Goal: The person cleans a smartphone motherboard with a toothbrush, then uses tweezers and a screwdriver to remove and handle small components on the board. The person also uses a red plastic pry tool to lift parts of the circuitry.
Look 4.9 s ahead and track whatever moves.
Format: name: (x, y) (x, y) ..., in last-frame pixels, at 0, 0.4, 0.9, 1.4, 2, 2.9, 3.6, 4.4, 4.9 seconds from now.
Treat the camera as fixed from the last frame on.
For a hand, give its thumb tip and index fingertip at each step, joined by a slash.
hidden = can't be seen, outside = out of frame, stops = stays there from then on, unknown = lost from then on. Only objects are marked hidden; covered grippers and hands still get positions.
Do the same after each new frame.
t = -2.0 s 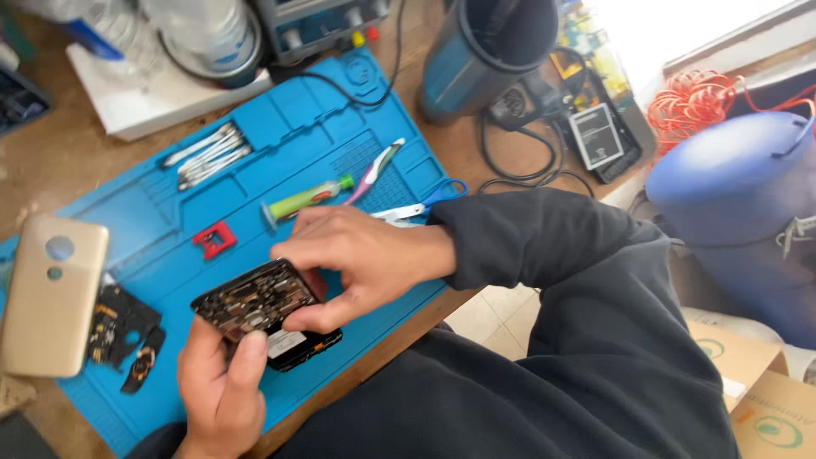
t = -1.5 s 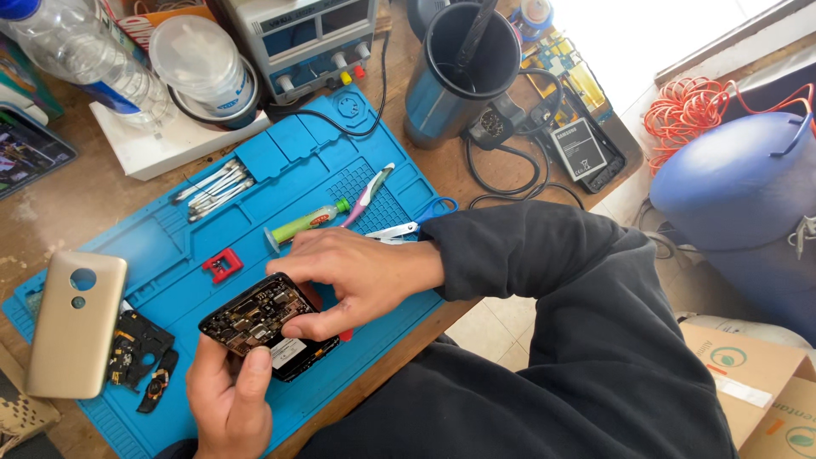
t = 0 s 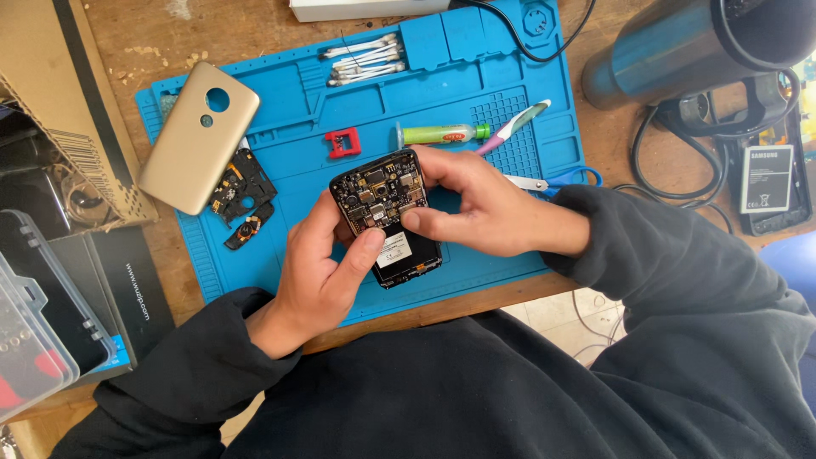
opened smartphone with exposed motherboard: (388, 219) (391, 221) (390, 218) (389, 219) (385, 220) (382, 217) (348, 278) (311, 293) (309, 296)
left hand: (374, 227)/(379, 195) (376, 232)/(378, 195) (373, 225)/(381, 178) (373, 223)/(387, 189) (365, 220)/(382, 180) (359, 218)/(376, 175) (302, 293)/(320, 247) (253, 304)/(285, 252) (225, 319)/(250, 233)
right hand: (402, 210)/(393, 207) (401, 217)/(384, 196) (390, 215)/(387, 204) (392, 212)/(397, 202) (401, 208)/(415, 202) (408, 188)/(419, 194) (386, 374)/(262, 288) (323, 403)/(245, 317) (322, 393)/(261, 325)

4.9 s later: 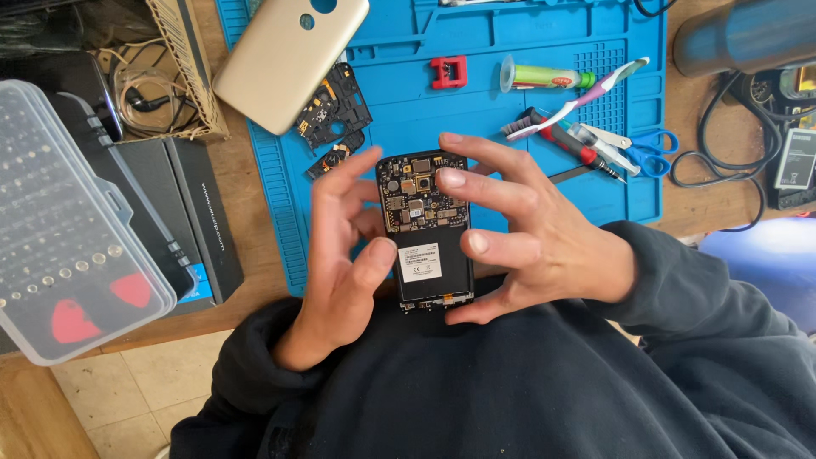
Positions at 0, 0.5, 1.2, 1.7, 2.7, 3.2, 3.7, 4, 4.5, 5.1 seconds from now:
opened smartphone with exposed motherboard: (426, 231) (421, 205) stops
black curved tweezers: (571, 173) (571, 173) (571, 173) (555, 185) (522, 71) (515, 66) (509, 68) (512, 59) (532, 60) (571, 123)
left hand: (386, 240)/(374, 156) (360, 248)/(309, 176) (424, 246)/(419, 220) (473, 254)/(479, 248) (442, 237)/(453, 240) (445, 236)/(458, 242) (449, 241)/(461, 243) (451, 245)/(462, 244) (446, 234)/(452, 231) (484, 137)/(482, 113)
right hand: (453, 327)/(467, 242) (435, 291)/(421, 176) (623, 195)/(636, 172) (557, 179)/(578, 171) (503, 84)/(517, 57) (492, 80)/(493, 55) (480, 81)/(490, 58) (488, 69)/(497, 53) (524, 67)/(526, 56) (562, 129)/(553, 112)

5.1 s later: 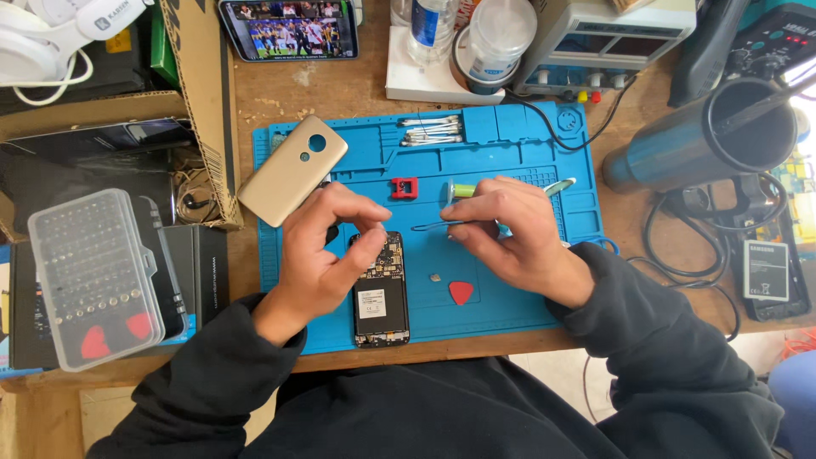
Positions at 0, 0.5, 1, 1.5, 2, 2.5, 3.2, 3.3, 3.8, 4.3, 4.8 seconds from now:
black curved tweezers: (462, 223) (437, 251) (429, 247) (427, 246) (435, 220) (440, 218) (422, 249) (420, 248) (423, 244) stops
left hand: (383, 229)/(385, 214) (404, 271)/(409, 252) (398, 269)/(400, 255) (403, 263)/(402, 255) (377, 245)/(368, 211) (395, 266)/(385, 229) (379, 253)/(385, 228) (379, 252)/(386, 229) (385, 236)/(389, 242) (379, 239)/(391, 249) (383, 244)/(390, 253)
right hand: (452, 227)/(444, 215) (443, 261)/(430, 249) (443, 259)/(430, 241) (435, 257)/(427, 245) (430, 229)/(436, 226) (435, 224)/(442, 221) (422, 257)/(430, 249) (420, 256)/(430, 249) (425, 254)/(427, 255) (418, 260)/(420, 260) (420, 262)/(419, 260)

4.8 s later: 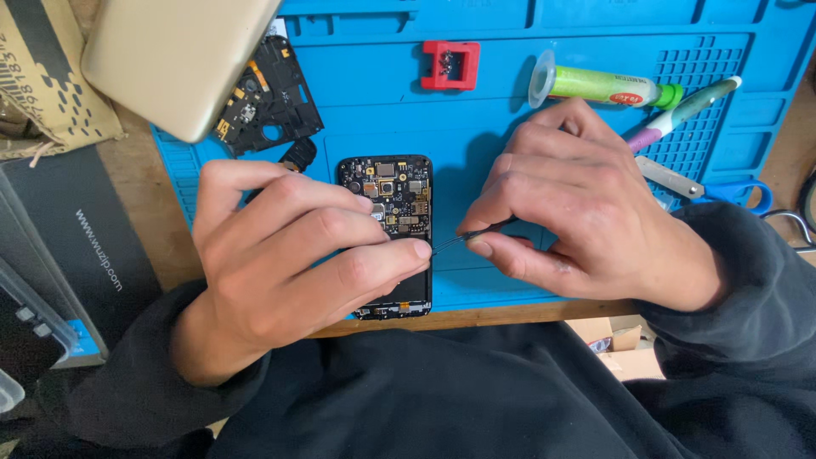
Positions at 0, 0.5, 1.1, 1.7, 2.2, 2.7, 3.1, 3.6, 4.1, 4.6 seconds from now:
black curved tweezers: (495, 227) (516, 208) (516, 202) (515, 201) (516, 201) (510, 203) stops
left hand: (417, 254)/(424, 248) (326, 289)/(321, 254) (347, 233)/(336, 239) (334, 224)/(331, 232) (317, 198)/(315, 201) (340, 179)/(335, 173) (345, 173)/(338, 173) stops
right hand: (474, 250)/(466, 230) (505, 232)/(500, 206) (505, 226)/(508, 194) (503, 219)/(504, 190) (500, 216)/(504, 191) (504, 218)/(502, 191) (500, 225)/(500, 189) stops

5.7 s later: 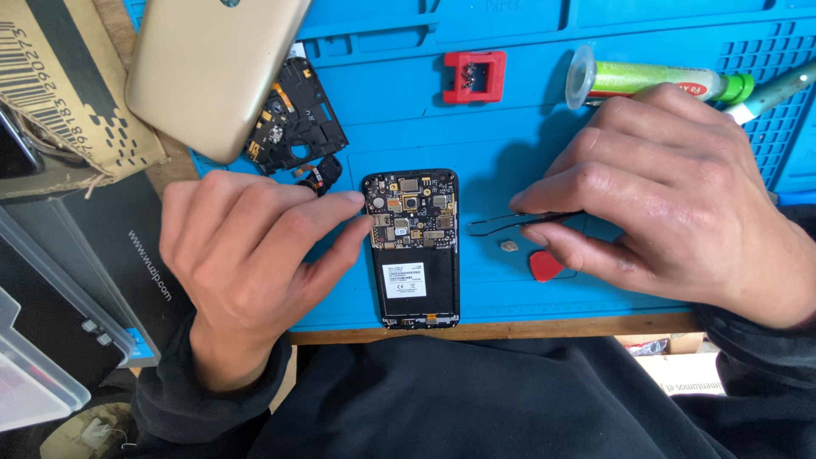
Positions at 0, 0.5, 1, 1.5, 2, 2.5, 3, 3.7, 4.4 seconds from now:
black curved tweezers: (539, 218) (539, 217) (539, 217) (540, 217) (539, 217) (540, 216) (545, 219) (387, 194) (350, 299)
small black plastic phone piece with round speaker: (320, 176) (320, 176) (320, 176) (320, 176) (320, 176) (320, 176) (333, 165) (300, 177) (300, 177)
left hand: (373, 200)/(352, 198) (375, 201)/(365, 204) (375, 199)/(351, 203) (375, 203)/(354, 206) (372, 204)/(369, 207) (367, 207)/(354, 218) (272, 184)/(285, 210) (273, 266)/(273, 280) (278, 327)/(229, 328)
right hand: (528, 242)/(531, 203) (531, 243)/(531, 205) (532, 245)/(535, 207) (533, 243)/(535, 205) (532, 241)/(535, 204) (534, 243)/(533, 204) (523, 239)/(526, 205) (366, 209)/(375, 179) (334, 308)/(351, 303)

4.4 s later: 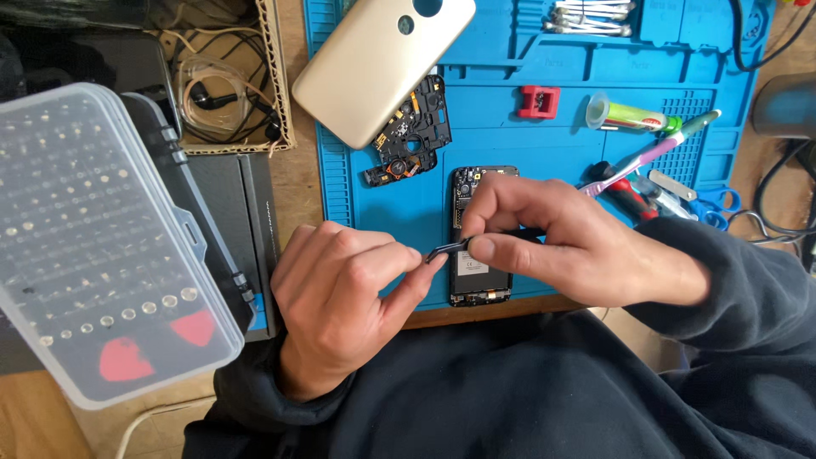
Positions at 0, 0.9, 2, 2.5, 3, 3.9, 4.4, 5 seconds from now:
black curved tweezers: (482, 240) (575, 200) (592, 203) (589, 208) (591, 210) (594, 205) (586, 204) (579, 202)
left hand: (442, 254)/(409, 253) (396, 200)/(407, 220) (388, 191)/(397, 227) (445, 174)/(441, 190) (481, 174)/(450, 182) (469, 179)/(466, 177) (470, 183)/(463, 172) (455, 195)/(454, 187)
right hand: (475, 244)/(475, 248) (568, 213)/(565, 195) (589, 220)/(588, 194) (593, 225)/(586, 194) (593, 223)/(588, 196) (595, 214)/(590, 189) (589, 216)/(584, 192) (580, 208)/(573, 193)

